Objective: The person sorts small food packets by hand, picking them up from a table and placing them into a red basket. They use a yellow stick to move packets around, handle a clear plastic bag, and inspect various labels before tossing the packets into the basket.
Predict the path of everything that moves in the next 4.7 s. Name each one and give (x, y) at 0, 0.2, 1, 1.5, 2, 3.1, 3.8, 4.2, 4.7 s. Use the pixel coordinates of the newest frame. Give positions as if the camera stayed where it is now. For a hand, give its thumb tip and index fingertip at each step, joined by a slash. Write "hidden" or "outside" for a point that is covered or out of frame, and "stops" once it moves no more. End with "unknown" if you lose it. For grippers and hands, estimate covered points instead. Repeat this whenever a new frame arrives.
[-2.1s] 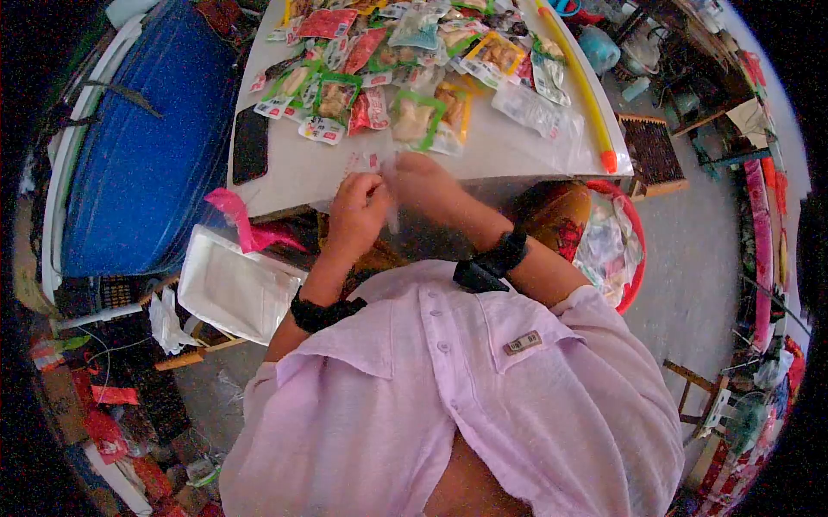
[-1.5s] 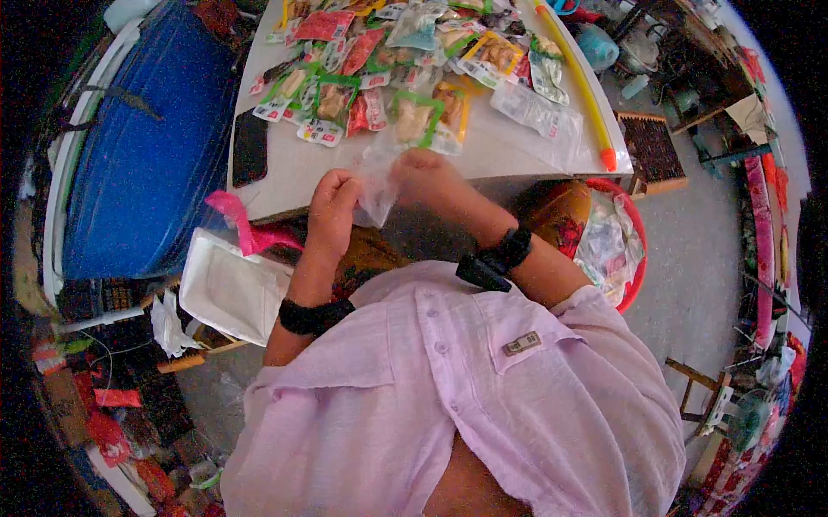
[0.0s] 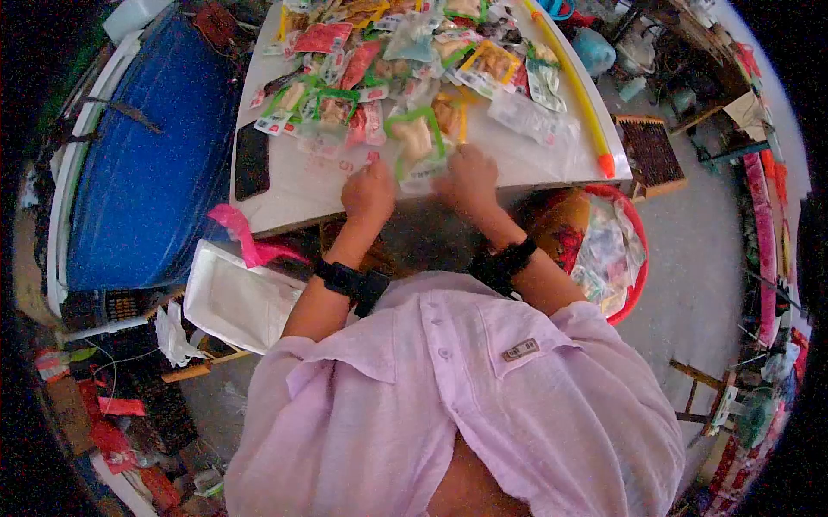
clear plastic bag with red print: (339, 155) (337, 157) (353, 148) (354, 163) (343, 159) (356, 157) (350, 169) (353, 169) (360, 168)
green-edged food packet: (417, 142) (426, 147) (411, 160) (385, 173) (350, 153) (355, 149) (349, 165) (350, 165) (357, 166)
green-edged food packet: hidden hidden hidden hidden hidden hidden (464, 150) (456, 177) (452, 176)
left hand: (383, 172)/(377, 170) (383, 175)/(377, 168) (393, 177)/(392, 160) (399, 184)/(396, 172) (362, 160)/(359, 139) (334, 147)/(335, 142) (379, 224)/(365, 205) (380, 214)/(373, 208) (404, 189)/(396, 188)
right hand: (442, 176)/(458, 161) (457, 165)/(455, 159) (443, 170)/(441, 161) (425, 180)/(432, 188) (408, 179)/(413, 184) (399, 181)/(408, 148) (498, 159)/(491, 152) (493, 185)/(489, 174) (486, 185)/(485, 176)

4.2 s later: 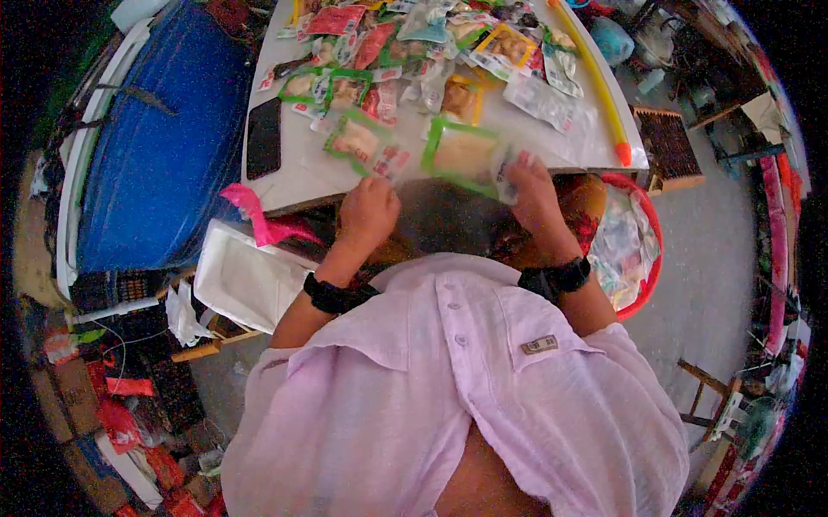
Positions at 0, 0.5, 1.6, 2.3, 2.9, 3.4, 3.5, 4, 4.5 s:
green-edged food packet: (468, 156) (465, 156) (431, 168) (360, 157) stops
green-edged food packet with white label: (300, 85) (300, 85) (300, 85) (300, 85) (297, 85) (307, 70) (331, 67) (445, 108) (483, 157)
left hand: (392, 193)/(385, 187) (416, 168)/(408, 167) (417, 172)/(411, 168) (416, 154)/(411, 148) (317, 98)/(314, 91) (285, 66)/(287, 62) (291, 70)/(297, 59) (392, 136)/(389, 125) (416, 180)/(410, 161)
right hand: (507, 167)/(503, 155) (500, 167)/(499, 158) (454, 196)/(452, 185) (414, 161)/(419, 156) (434, 145)/(435, 138) (446, 133)/(441, 129) (452, 123)/(449, 119) (478, 142)/(477, 129) (522, 164)/(519, 159)

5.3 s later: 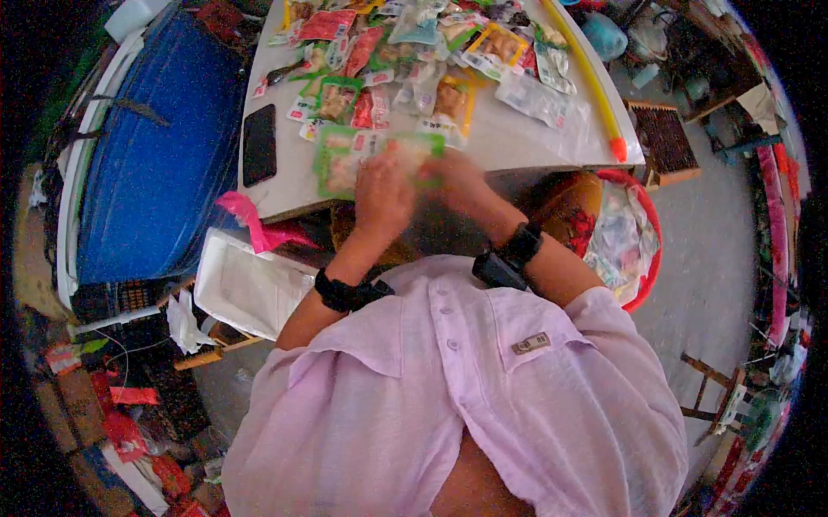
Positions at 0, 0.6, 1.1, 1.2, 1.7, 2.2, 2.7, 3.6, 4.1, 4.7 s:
clear plastic bag with red print: (362, 163) (365, 166) (357, 164) (344, 160) (418, 183) (617, 199) (654, 281) hidden hidden hidden
green-edged food packet with white label: (386, 158) (362, 161) (358, 161) (345, 158) (447, 184) (636, 203) (658, 281) hidden hidden hidden
left hand: (404, 179)/(401, 170) (415, 200)/(409, 181) (379, 189)/(382, 172) (348, 167)/(350, 149) (414, 181)/(419, 172) (413, 192)/(417, 185) (400, 234)/(402, 231) (323, 274)/(323, 271) (283, 291)/(271, 287) (243, 302)/(243, 303)
right hand: (422, 177)/(424, 176) (416, 185)/(413, 179) (445, 166)/(444, 166) (460, 159)/(456, 157) (474, 199)/(472, 172) (650, 228)/(650, 215) (671, 281)/(669, 285) (600, 218)/(600, 209) (585, 202)/(590, 193) (592, 197)/(594, 188)

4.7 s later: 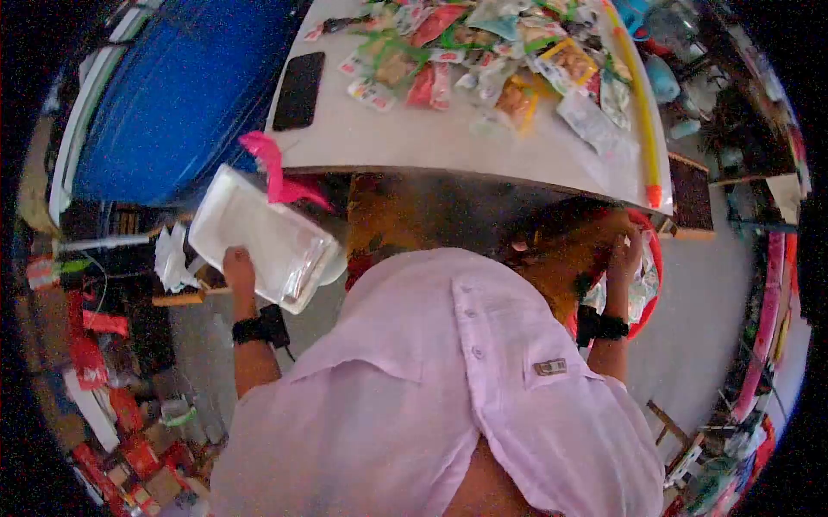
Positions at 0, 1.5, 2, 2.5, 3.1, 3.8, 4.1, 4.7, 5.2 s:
clear plastic bag: (265, 258) (435, 171) (422, 149) (435, 142) hidden hidden hidden (421, 127) (423, 130)
yellow-edged food packet: (511, 106) (511, 106) (511, 106) (511, 106) (495, 137) (502, 146) (532, 118) (492, 145) (510, 138)
left hand: (241, 251)/(241, 251) (440, 151)/(439, 151) (408, 126)/(401, 126) (434, 139)/(425, 137) (436, 140)/(429, 138) (439, 143)/(434, 135) (445, 140)/(437, 135) (453, 133)/(447, 129) (452, 135)/(447, 129)
right hand: (621, 233)/(624, 225) (445, 154)/(445, 152) (453, 142)/(456, 140) (474, 176)/(494, 152) (469, 167)/(487, 125) (486, 189)/(488, 175) (552, 143)/(548, 141) (538, 153)/(534, 150) (550, 159)/(553, 148)

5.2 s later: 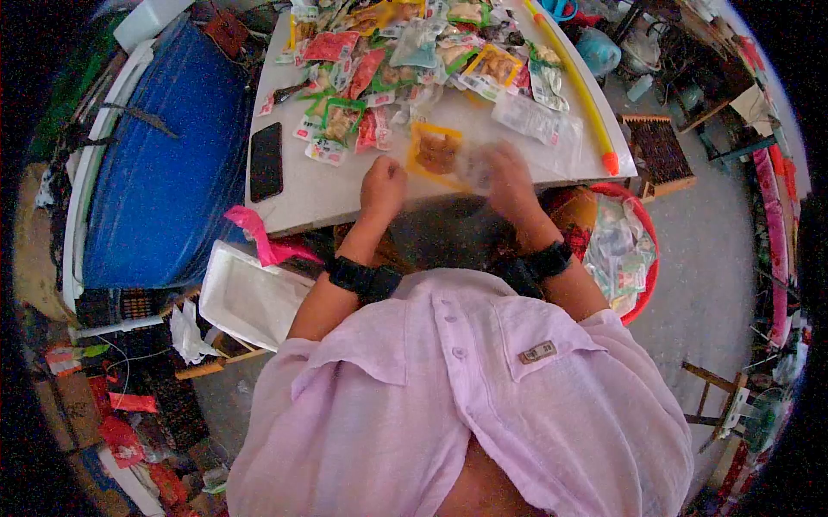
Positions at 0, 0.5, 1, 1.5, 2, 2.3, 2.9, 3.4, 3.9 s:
clear plastic bag: (373, 172) (375, 174) (377, 175) (380, 179) (373, 185) (369, 170) (364, 167) (360, 169) (354, 166)
yellow-edged food packet: (446, 158) (454, 167) (440, 177) (409, 179) (373, 185) (362, 168) (360, 167) (355, 168) (350, 167)
yellow-edged food packet: (490, 70) (490, 70) (490, 70) (490, 70) (490, 70) (490, 70) (492, 65) (478, 88) (434, 175)
left hand: (399, 170)/(394, 166) (406, 171)/(401, 170) (415, 170)/(410, 168) (417, 176)/(413, 170) (420, 178)/(415, 168) (410, 173)/(408, 165) (409, 176)/(404, 173) (412, 171)/(403, 157) (410, 169)/(422, 153)
right hand: (481, 165)/(481, 155) (487, 163)/(485, 160) (473, 191)/(471, 173) (447, 171)/(451, 170) (428, 178)/(429, 174) (414, 167)/(414, 163) (472, 90)/(486, 66) (510, 100)/(506, 90) (484, 187)/(478, 156)

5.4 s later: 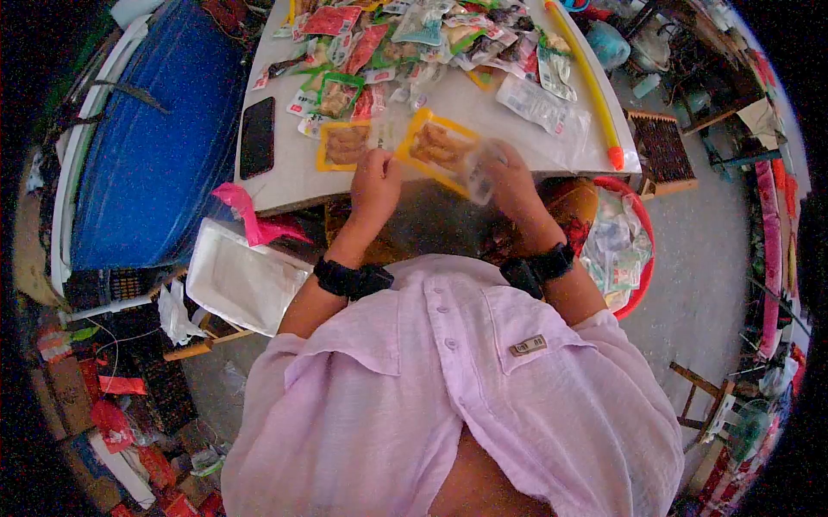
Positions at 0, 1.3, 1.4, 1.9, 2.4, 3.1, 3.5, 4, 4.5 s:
clear plastic bag: (356, 145) (341, 150) (342, 150) (347, 153) (343, 161) (350, 155) stops
yellow-edged food packet: (352, 145) (334, 150) (334, 150) (331, 154) (324, 156) (340, 146) stops
yellow-edged food packet: (446, 154) (423, 149) (424, 147) (379, 154) (348, 166) (347, 159) stops
left hand: (393, 164)/(388, 160) (394, 166)/(387, 158) (393, 164)/(388, 156) (396, 162)/(390, 158) (393, 173)/(388, 163) (391, 170)/(372, 148) (394, 178)/(375, 151) stops
right hand: (481, 155)/(478, 144) (453, 151)/(448, 146) (452, 149)/(447, 136) (406, 172)/(399, 158) (403, 171)/(403, 164) (406, 144)/(409, 135) (475, 82)/(477, 78) (473, 76)/(477, 74) (470, 77)/(473, 72)

